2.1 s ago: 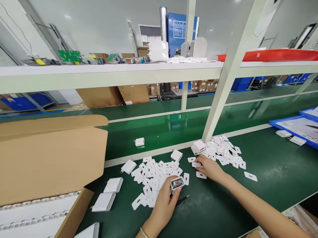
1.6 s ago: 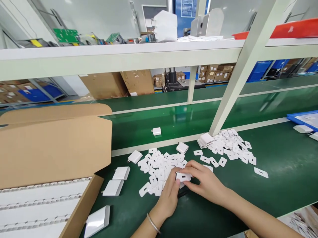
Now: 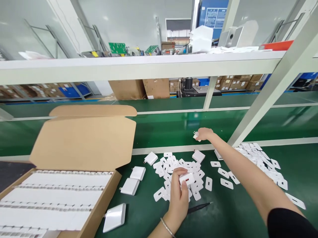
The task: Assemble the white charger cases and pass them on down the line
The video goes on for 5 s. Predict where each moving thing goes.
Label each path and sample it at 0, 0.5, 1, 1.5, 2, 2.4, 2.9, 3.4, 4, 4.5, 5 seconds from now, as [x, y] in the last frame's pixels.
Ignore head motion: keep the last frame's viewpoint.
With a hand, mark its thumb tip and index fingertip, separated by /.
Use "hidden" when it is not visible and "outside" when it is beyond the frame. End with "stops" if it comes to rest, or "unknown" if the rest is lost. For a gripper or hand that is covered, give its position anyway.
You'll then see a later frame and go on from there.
white charger case with red USB port: [186, 179] [190, 174] [196, 181] [197, 181] [196, 182] [198, 182] [196, 186] [200, 185] [200, 185] [203, 188] [200, 182]
white slotted end cap: [187, 180] [191, 177] [199, 186] [199, 186] [198, 187] [201, 183] [199, 181] hidden hidden hidden [203, 190]
left hand: [183, 177]/[187, 174] [188, 177]/[192, 170] [194, 184]/[200, 178] [192, 182]/[199, 178] [193, 184]/[200, 181] [197, 189]/[199, 174] [196, 188]/[197, 178] [200, 194]/[192, 171] [203, 197]/[196, 178] [205, 198]/[199, 179] [200, 191]/[196, 172]
right hand: [191, 134]/[192, 132] [196, 165]/[194, 161] [200, 179]/[195, 174] [201, 181]/[196, 176] [200, 186]/[195, 177] [204, 176]/[193, 173] [203, 173]/[196, 192] [202, 195]/[199, 174] [205, 196]/[199, 177] [213, 196]/[203, 176] [202, 191]/[200, 171]

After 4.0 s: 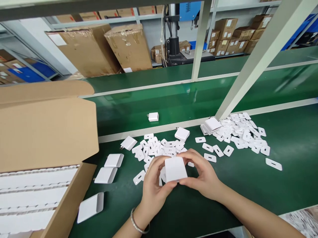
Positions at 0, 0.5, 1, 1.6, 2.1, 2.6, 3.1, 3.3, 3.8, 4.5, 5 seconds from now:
white charger case with red USB port: [175, 169] [176, 173] [177, 164] [176, 163] [174, 165] [173, 161] [172, 162] [173, 162] [174, 162] [156, 153] [165, 154]
white slotted end cap: hidden hidden [178, 174] [177, 172] [175, 174] [174, 165] [173, 165] [173, 164] [174, 164] hidden hidden
white slotted end cap: [200, 139] [200, 139] [200, 139] [200, 139] [200, 139] [200, 139] [200, 139] [200, 139] [200, 139] [200, 139] [195, 147]
left hand: [176, 182]/[172, 161] [178, 183]/[174, 162] [175, 174]/[173, 154] [172, 171]/[173, 153] [170, 170]/[170, 157] [169, 163]/[169, 156] [167, 160]/[169, 158] [167, 159]/[171, 161] [167, 158]/[170, 154] [149, 153]/[155, 147] [157, 156]/[163, 146]
right hand: [178, 182]/[175, 160] [186, 182]/[178, 159] [179, 174]/[177, 153] [180, 171]/[176, 152] [180, 169]/[174, 156] [180, 167]/[176, 154] [180, 167]/[175, 158] [179, 168]/[176, 160] [180, 169]/[177, 162] [201, 144]/[194, 136] [197, 147]/[197, 147]

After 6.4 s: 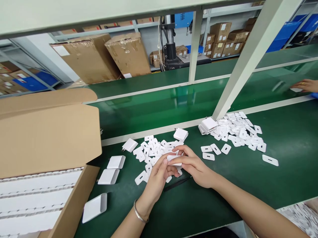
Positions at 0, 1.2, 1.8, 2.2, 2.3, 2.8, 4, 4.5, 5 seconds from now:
white charger case with red USB port: [174, 160] [173, 160] [174, 161] [174, 162] [168, 164] [161, 161] [161, 160] [173, 162] [176, 164]
white slotted end cap: [174, 161] [175, 166] [176, 166] [171, 168] [160, 170] [111, 174] hidden [151, 180] [173, 164]
white charger case with prongs: hidden [152, 119] [152, 119] [152, 119] [152, 119] [152, 119] [193, 150] [195, 146] [195, 146]
left hand: [167, 156]/[177, 154] [170, 162]/[176, 159] [169, 163]/[176, 158] [170, 163]/[176, 159] [165, 162]/[172, 159] [155, 157]/[164, 155] [160, 156]/[168, 154] [170, 164]/[175, 159] [173, 164]/[179, 160]
right hand: [181, 161]/[168, 165] [176, 161]/[174, 155] [174, 165]/[174, 158] [174, 161]/[173, 160] [170, 161]/[170, 159] [153, 126]/[153, 123] [196, 152]/[189, 146] [178, 156]/[174, 153] [179, 158]/[176, 161]

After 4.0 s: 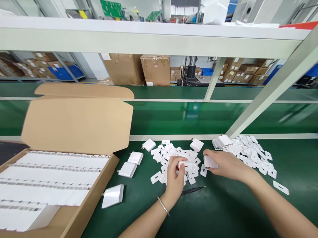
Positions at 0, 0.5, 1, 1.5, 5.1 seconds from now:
white charger case with red USB port: [181, 165] [193, 169] [195, 171] [193, 170] [189, 170]
left hand: [183, 160]/[188, 161] [192, 169]/[195, 166] [193, 170]/[197, 168] [190, 170]/[195, 169] [186, 168]/[192, 166]
right hand: [211, 165]/[205, 158] [199, 164]/[193, 161] [199, 166]/[194, 169] [195, 173]/[193, 168] unknown

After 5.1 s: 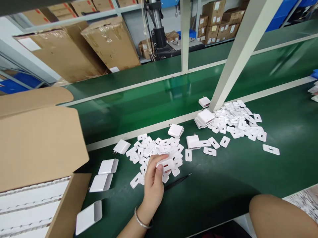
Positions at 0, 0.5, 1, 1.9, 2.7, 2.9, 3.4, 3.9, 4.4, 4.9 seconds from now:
white slotted end cap: [165, 165] [166, 165] [166, 170] [171, 171] [168, 164] [168, 163] [167, 163] [166, 168] [170, 175] [164, 166]
left hand: [160, 164]/[169, 157] [161, 162]/[168, 157] [162, 167]/[169, 159] [165, 171]/[174, 160] [162, 162]/[171, 157] [160, 161]/[170, 156] [162, 164]/[170, 156] [163, 168]/[167, 159] [166, 176]/[171, 163] [159, 165]/[168, 158]

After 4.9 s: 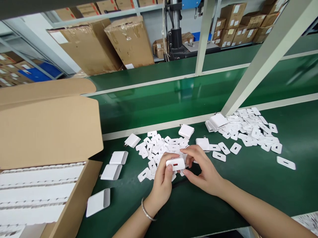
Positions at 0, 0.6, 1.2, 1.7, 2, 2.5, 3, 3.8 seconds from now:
white charger case with red USB port: [175, 163] [177, 165] [178, 164] [178, 164] [180, 159] [167, 163] [165, 158] outside
white slotted end cap: [175, 165] [177, 166] [179, 167] [179, 168] [182, 158] [176, 157] [169, 155] hidden
left hand: [171, 163]/[179, 158] [172, 162]/[180, 157] [166, 164]/[179, 158] [172, 166]/[181, 159] [182, 167]/[181, 152] [169, 161]/[173, 152] [160, 165]/[155, 151] outside
right hand: [183, 169]/[180, 153] [185, 169]/[180, 159] [183, 167]/[178, 151] [180, 173]/[177, 153] [183, 162]/[177, 156] [192, 153]/[188, 146] [193, 153]/[189, 148] [188, 152]/[187, 143]

